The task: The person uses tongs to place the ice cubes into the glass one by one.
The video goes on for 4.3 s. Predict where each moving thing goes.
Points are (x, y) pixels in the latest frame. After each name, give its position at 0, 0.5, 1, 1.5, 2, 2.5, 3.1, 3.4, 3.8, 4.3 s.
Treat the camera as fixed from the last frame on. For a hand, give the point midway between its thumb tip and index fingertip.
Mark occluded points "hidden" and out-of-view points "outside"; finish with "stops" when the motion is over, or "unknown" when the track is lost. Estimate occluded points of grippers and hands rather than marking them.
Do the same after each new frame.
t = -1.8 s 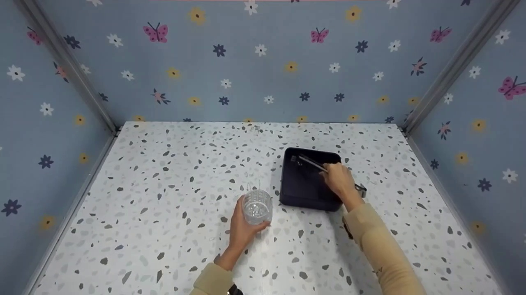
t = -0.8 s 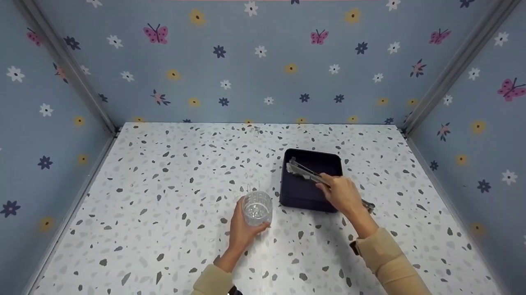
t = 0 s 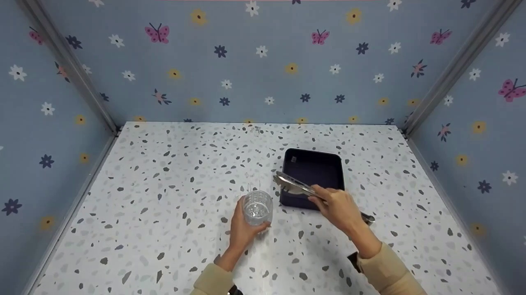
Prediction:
metal tongs: (322, 197) (312, 205) (307, 210) (310, 209) (323, 203) (331, 195) (332, 184) (330, 180) (328, 176) (325, 172)
clear ice cube: (276, 179) (265, 190) hidden hidden hidden hidden hidden hidden hidden hidden
right hand: (304, 190) (294, 199) (288, 204) (293, 201) (305, 194) (314, 184) (317, 175) (316, 171) (313, 169) (308, 165)

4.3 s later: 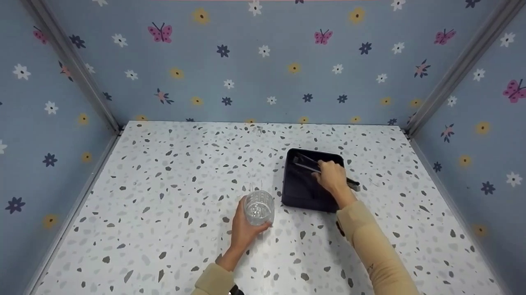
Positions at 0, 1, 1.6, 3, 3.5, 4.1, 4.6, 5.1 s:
metal tongs: (327, 172) (326, 167) (325, 167) (326, 171) (332, 176) (329, 187) (318, 200) (310, 209)
clear ice cube: (296, 159) (296, 159) (296, 159) (297, 160) (299, 160) (289, 165) (273, 179) (264, 190)
right hand: (310, 166) (310, 162) (310, 162) (312, 166) (317, 169) (312, 177) (299, 191) (291, 200)

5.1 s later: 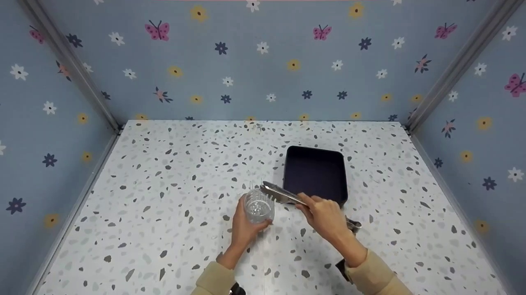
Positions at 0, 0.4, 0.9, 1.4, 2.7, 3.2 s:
metal tongs: (310, 206) (307, 210) (314, 210) (327, 206) (368, 200) (372, 206)
right hand: (291, 198) (288, 201) (295, 200) (311, 196) (358, 191) (363, 197)

